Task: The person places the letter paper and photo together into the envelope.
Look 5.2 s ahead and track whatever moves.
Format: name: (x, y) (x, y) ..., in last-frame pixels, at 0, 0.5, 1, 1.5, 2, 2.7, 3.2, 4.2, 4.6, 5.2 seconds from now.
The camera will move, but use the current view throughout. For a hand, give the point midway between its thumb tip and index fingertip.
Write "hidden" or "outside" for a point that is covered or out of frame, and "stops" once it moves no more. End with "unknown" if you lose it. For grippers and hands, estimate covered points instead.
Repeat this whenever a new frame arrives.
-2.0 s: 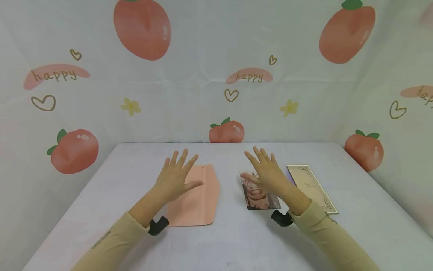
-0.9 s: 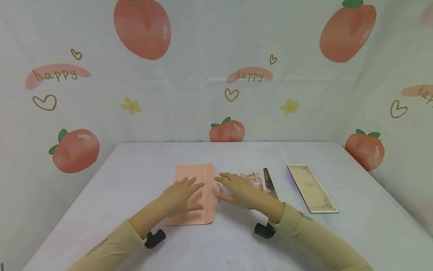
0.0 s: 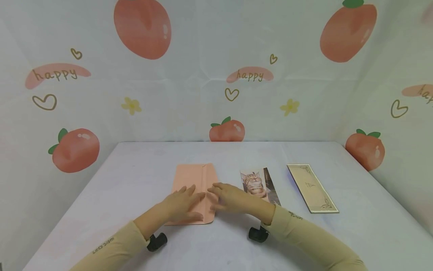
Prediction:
right hand: (207, 200) (207, 203) (207, 205) (207, 205) (207, 205) (212, 197) (228, 190) (267, 181) (270, 184) (272, 188)

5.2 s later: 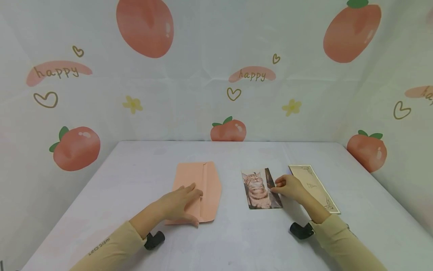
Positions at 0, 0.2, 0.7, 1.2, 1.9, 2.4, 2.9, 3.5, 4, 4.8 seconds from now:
cat photo: (261, 188) (261, 188) (260, 188) (261, 187) (259, 185) (257, 182) (255, 181) (252, 181) (249, 179) (243, 178)
right hand: (274, 189) (274, 189) (272, 190) (273, 186) (271, 180) (269, 176) (267, 175) (264, 172) (261, 171) (253, 171)

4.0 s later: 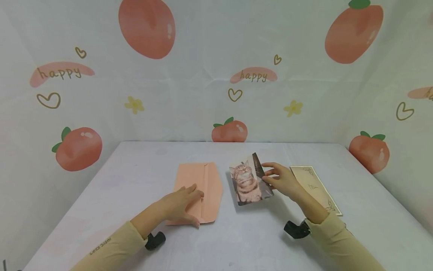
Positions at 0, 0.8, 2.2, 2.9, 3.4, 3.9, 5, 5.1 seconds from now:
cat photo: (250, 180) (244, 179) (231, 184) (225, 185) (222, 186) (220, 186) (215, 187) (214, 187)
right hand: (262, 172) (254, 172) (240, 178) (235, 179) (231, 180) (229, 180) (225, 181) (225, 182)

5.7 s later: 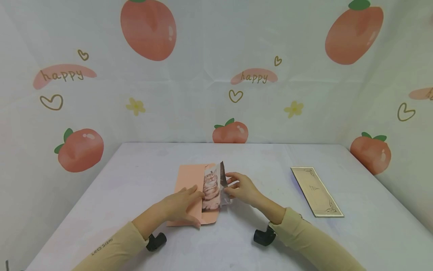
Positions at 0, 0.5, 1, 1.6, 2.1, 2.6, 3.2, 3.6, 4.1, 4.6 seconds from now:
right hand: (223, 183) (221, 184) (219, 185) (217, 187) (215, 188) (213, 190) (211, 191) (210, 191) stops

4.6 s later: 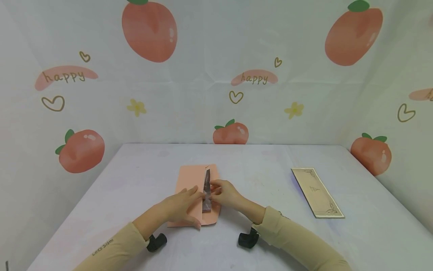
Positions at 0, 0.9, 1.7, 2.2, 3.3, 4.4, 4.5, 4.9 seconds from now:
right hand: (208, 192) (205, 192) (204, 192) (203, 192) (203, 193) (219, 189) (221, 189) (232, 186)

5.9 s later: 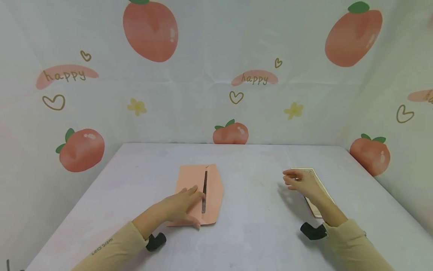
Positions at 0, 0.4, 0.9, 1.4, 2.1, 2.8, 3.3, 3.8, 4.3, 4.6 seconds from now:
folded beige letter paper: (317, 191) (317, 191) (317, 191) (317, 191) (316, 192) (313, 190) (309, 187) (304, 183) (296, 180) (292, 179)
right hand: (283, 177) (303, 176) (321, 181) (320, 187) (321, 189) (325, 185) (321, 180) (314, 176) (307, 173) (304, 172)

